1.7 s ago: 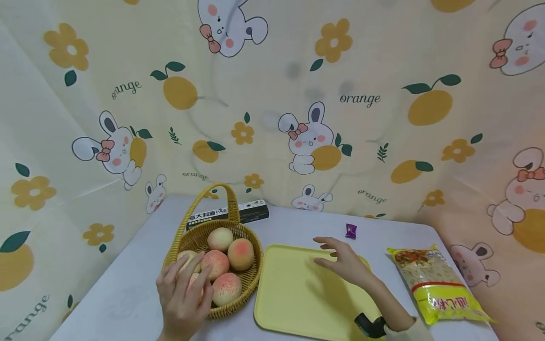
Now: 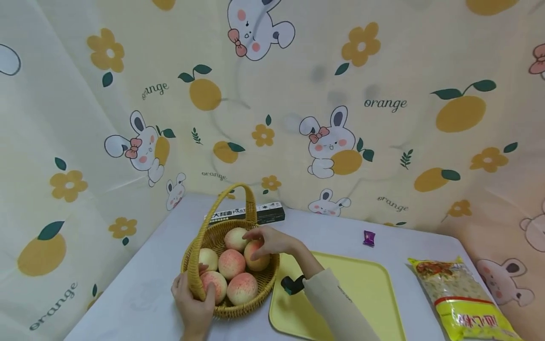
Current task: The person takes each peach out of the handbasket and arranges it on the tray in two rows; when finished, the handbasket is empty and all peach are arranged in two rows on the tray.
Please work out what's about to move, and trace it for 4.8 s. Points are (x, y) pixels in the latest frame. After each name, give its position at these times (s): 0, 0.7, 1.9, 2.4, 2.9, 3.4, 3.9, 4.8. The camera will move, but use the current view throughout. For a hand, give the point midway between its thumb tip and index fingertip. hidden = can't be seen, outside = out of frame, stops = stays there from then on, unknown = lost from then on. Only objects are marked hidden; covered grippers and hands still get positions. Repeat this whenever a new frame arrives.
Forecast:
yellow-pink peach: (256, 256) (256, 255) (258, 257) (257, 251) (265, 242) (288, 244) (303, 257) (300, 261)
right hand: (251, 248) (251, 252) (257, 256) (257, 248) (264, 240) (287, 240) (301, 252) (297, 251)

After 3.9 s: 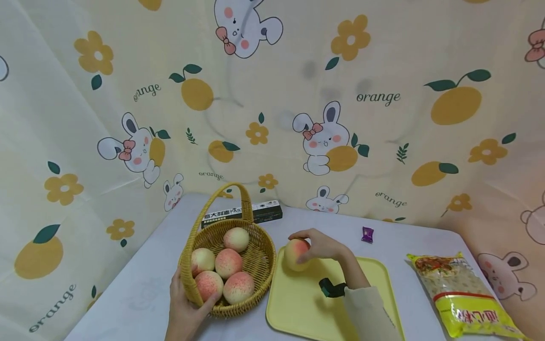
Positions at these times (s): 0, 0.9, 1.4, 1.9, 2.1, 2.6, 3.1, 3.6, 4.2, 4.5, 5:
speckled pink and cream peach: (236, 240) (236, 240) (236, 240) (236, 240) (234, 240) (233, 240) (233, 242) (234, 242) (231, 239) (229, 229) (251, 220)
right hand: (297, 250) (293, 249) (257, 229) (241, 231) (238, 231) (234, 235) (234, 238) (236, 241) (234, 235) (233, 224) (258, 216)

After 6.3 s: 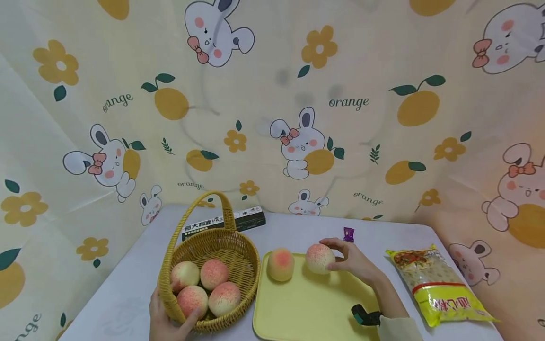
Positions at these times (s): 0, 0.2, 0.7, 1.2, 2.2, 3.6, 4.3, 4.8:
speckled pink and cream peach: (319, 259) (320, 263) (322, 268) (324, 269) stops
right hand: (327, 253) (328, 257) (329, 264) (331, 266) (324, 250) (216, 250) (213, 264) (214, 267)

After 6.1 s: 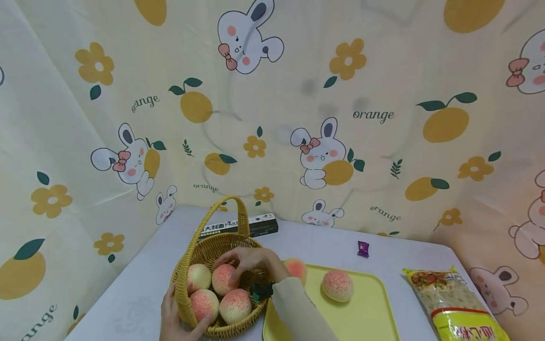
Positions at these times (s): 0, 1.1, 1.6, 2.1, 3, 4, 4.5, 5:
speckled pink peach: (225, 279) (223, 273) (241, 254) (283, 239) (365, 265) (374, 292) stops
right hand: (226, 274) (225, 268) (242, 249) (285, 236) (366, 259) (375, 285) stops

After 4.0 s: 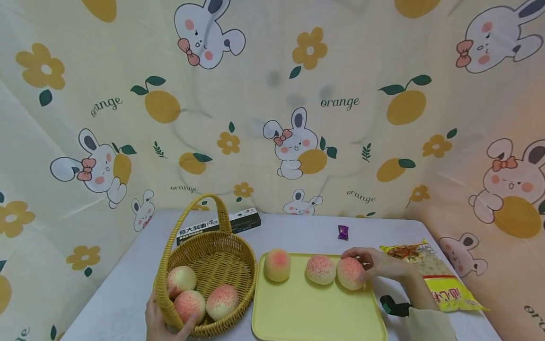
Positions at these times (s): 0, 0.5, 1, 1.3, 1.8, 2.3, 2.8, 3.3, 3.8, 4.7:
right hand: (353, 267) (353, 267) (355, 266) (354, 263) (346, 248) (306, 243) (256, 250) (228, 264) (208, 269) (185, 266)

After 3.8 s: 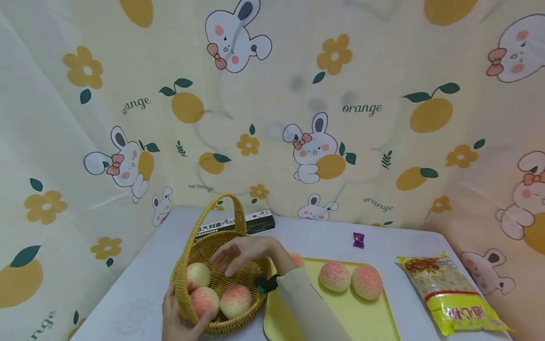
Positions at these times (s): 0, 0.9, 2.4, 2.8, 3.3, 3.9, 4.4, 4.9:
speckled pink and cream peach: (198, 277) (198, 277) (198, 276) (199, 274) (206, 260) (238, 247) (270, 261) (288, 289)
right hand: (225, 267) (201, 263) (192, 276) (194, 275) (205, 257) (237, 243) (271, 256) (290, 286)

